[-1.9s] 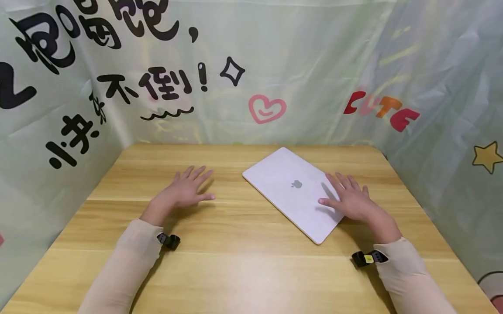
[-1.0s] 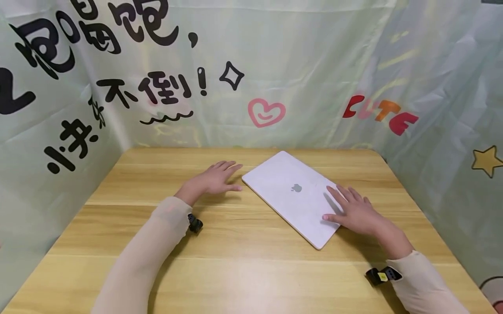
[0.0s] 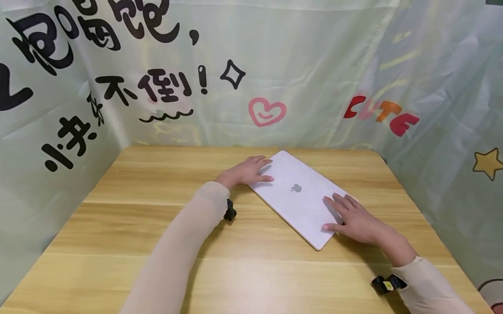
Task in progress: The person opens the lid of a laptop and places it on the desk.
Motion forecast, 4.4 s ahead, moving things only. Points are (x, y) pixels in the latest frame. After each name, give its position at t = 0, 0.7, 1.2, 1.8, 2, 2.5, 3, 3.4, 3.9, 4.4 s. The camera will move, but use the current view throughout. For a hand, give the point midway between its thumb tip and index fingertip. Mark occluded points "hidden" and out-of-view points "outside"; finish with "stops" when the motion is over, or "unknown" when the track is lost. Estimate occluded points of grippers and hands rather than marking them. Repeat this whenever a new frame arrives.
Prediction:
silver Apple laptop: (299, 195) (300, 196) (300, 198) (298, 203) (298, 205) (297, 209) (297, 212) (296, 212) (289, 213) (278, 211)
left hand: (277, 170) (287, 177) unknown
right hand: (330, 214) (327, 215) (326, 217) (328, 220) (330, 223) (328, 235) (329, 241) (328, 241) (323, 240) (313, 236)

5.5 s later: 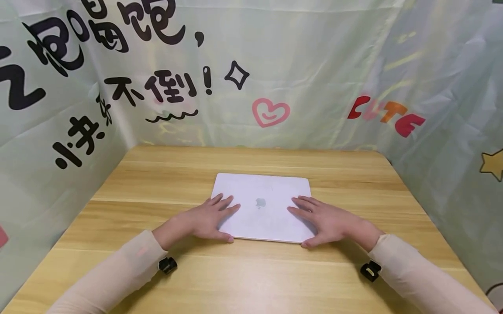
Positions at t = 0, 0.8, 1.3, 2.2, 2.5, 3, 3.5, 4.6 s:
right hand: (300, 226) (301, 224) (305, 232) (269, 221) (266, 225) (264, 231) (263, 241) (265, 239)

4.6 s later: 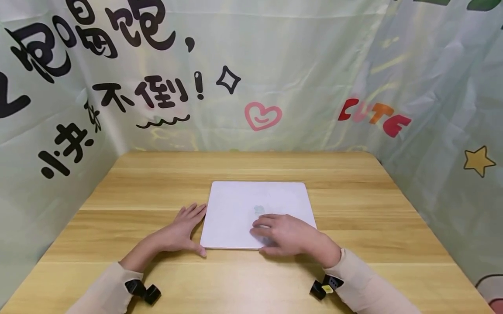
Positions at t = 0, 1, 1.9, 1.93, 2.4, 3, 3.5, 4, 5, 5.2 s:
silver Apple laptop: (259, 215) (259, 214) (261, 213) (261, 213) (261, 213) (260, 212) (260, 211) (261, 210) (260, 207) (261, 204)
right hand: (260, 242) (264, 236) (267, 224) (267, 224) (270, 216) (270, 209) (272, 202) (274, 191) (272, 177) (272, 172)

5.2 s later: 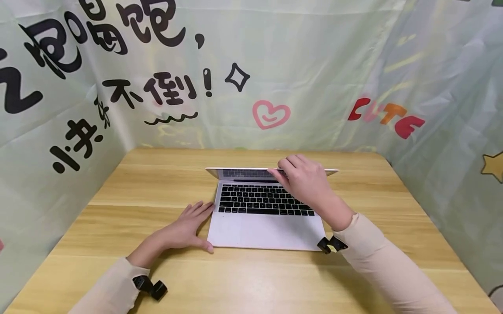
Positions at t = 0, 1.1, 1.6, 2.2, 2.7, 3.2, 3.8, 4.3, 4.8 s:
silver Apple laptop: (269, 205) (268, 199) (267, 195) (266, 192) (267, 189) (267, 187) stops
right hand: (281, 172) (281, 155) (281, 146) (280, 137) (280, 129) (278, 123) (277, 119) stops

